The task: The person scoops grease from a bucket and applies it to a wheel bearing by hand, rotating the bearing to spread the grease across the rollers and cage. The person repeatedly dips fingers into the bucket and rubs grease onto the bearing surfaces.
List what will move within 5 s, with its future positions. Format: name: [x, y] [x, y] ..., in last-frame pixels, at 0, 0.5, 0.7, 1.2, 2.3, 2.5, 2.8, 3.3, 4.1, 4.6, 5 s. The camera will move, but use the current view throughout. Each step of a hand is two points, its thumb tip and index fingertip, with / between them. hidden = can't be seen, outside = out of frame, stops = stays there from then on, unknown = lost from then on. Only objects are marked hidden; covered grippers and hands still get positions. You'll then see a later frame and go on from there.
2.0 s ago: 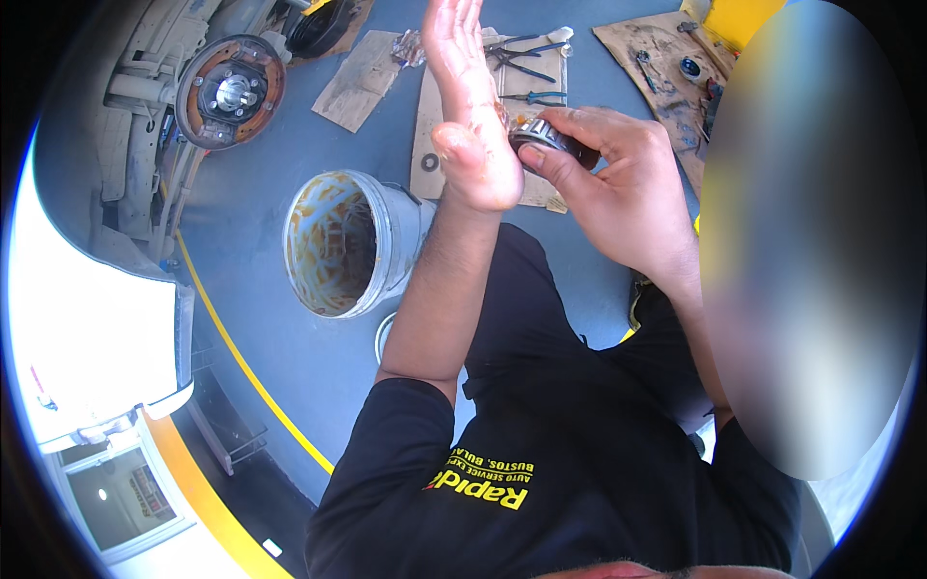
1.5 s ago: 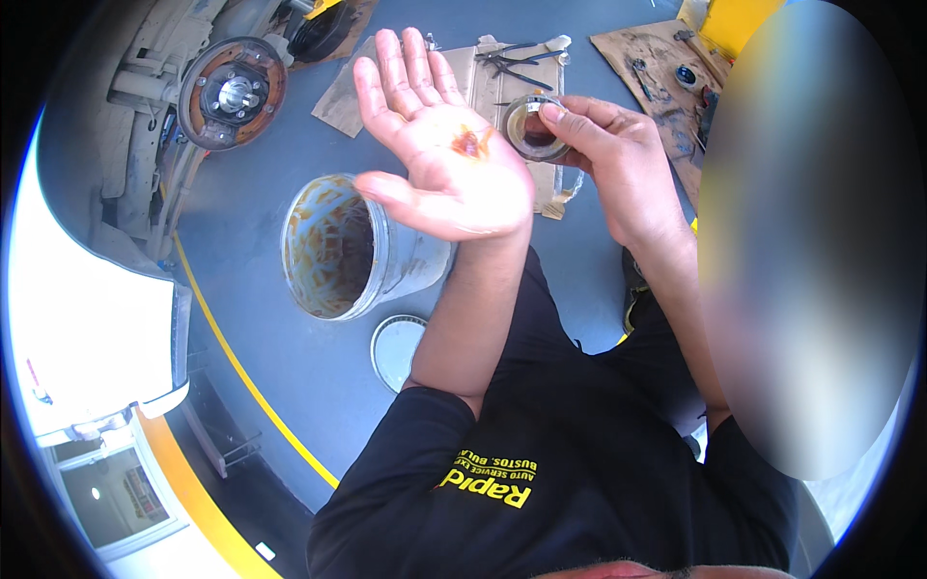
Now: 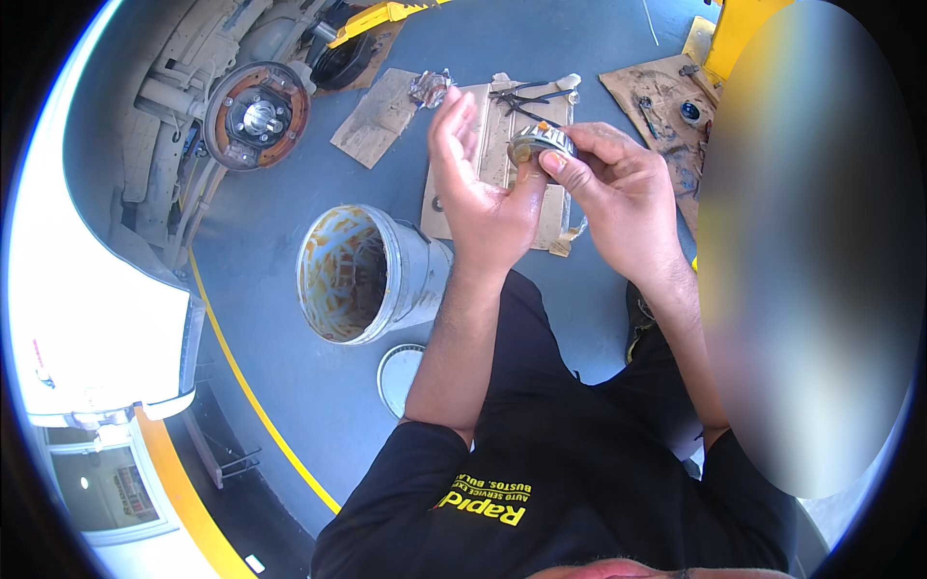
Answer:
tapered roller wheel bearing: [540, 149] [529, 152] [530, 155] [523, 156] [487, 216] [504, 185] [495, 224] [510, 193] [527, 176] [522, 179] [533, 180]
left hand: [539, 154]/[465, 97] [520, 154]/[435, 106] [509, 153]/[486, 111] [482, 180]/[521, 120] [324, 246]/[366, 83] [304, 218]/[360, 90] [328, 222]/[406, 78] [374, 181]/[451, 111] [348, 176]/[414, 78] [373, 197]/[435, 67] [353, 228]/[401, 77]
right hand: [547, 157]/[544, 136] [538, 152]/[530, 138] [541, 146]/[525, 135] [546, 143]/[519, 140] [491, 235]/[492, 190] [497, 205]/[507, 181] [499, 239]/[499, 196] [530, 209]/[512, 198] [522, 186]/[521, 164] [524, 202]/[532, 164] [535, 177]/[526, 173]

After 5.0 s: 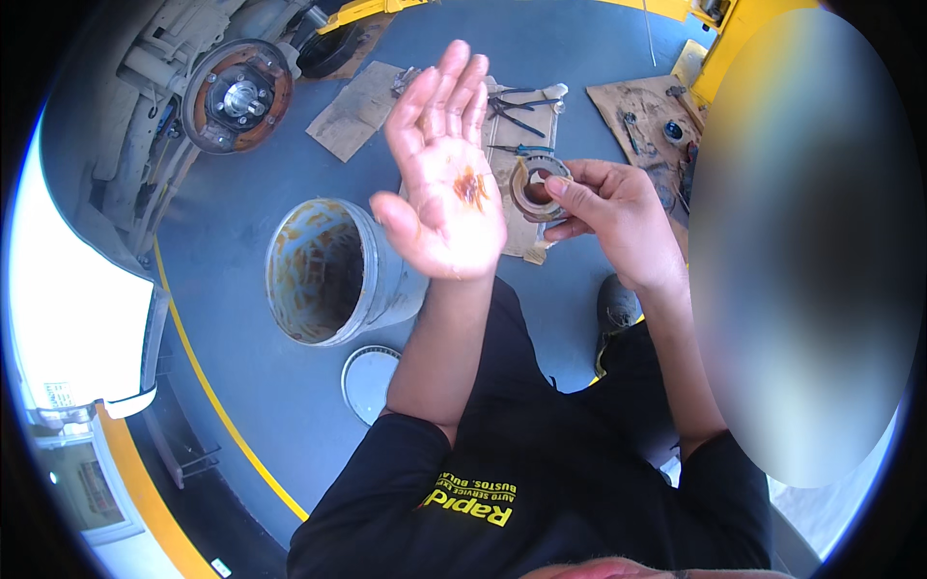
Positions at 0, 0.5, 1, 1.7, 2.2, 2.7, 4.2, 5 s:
tapered roller wheel bearing: [540, 187] [528, 212] [532, 205] [527, 213] [530, 205] [529, 223] [562, 220] [551, 186]
left hand: [361, 222]/[428, 61] [420, 224]/[497, 56] [378, 178]/[470, 67] [388, 158]/[473, 62] unknown
right hand: [545, 184]/[532, 179] [534, 229]/[540, 218] [534, 224]/[545, 215] [537, 216]/[538, 209] [534, 217]/[542, 214] [539, 224]/[543, 221] [568, 215]/[560, 185] [562, 216]/[562, 189]

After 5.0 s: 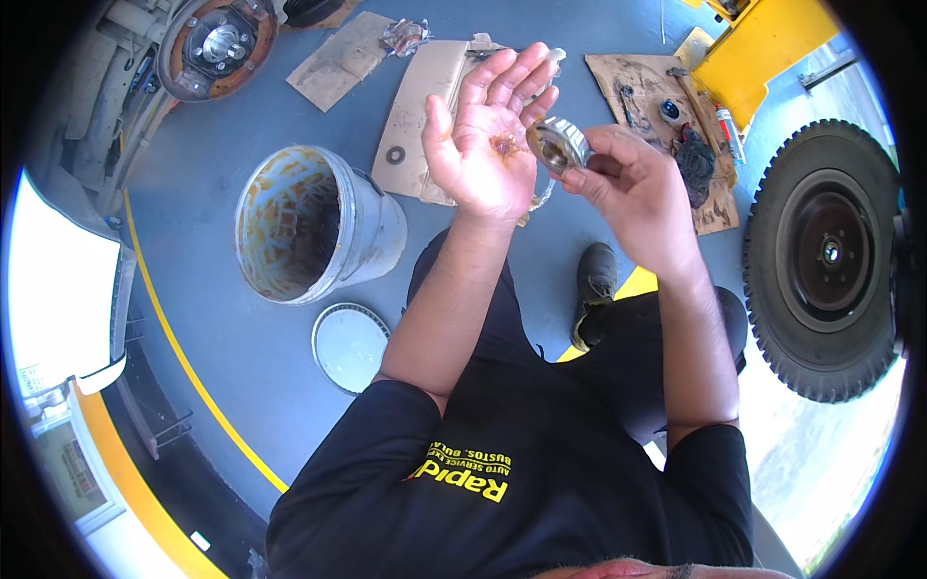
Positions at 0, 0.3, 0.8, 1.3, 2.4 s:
tapered roller wheel bearing: [558, 146] [533, 171] [520, 199] [544, 153] [520, 139]
left hand: [415, 101]/[509, 47] [365, 94]/[482, 15] [343, 94]/[486, 1] [345, 95]/outside [371, 76]/[486, 5]
right hand: [568, 179]/[568, 150] [564, 206]/[554, 169] [550, 226]/[544, 202] [544, 193]/[558, 129] [532, 175]/[528, 126]

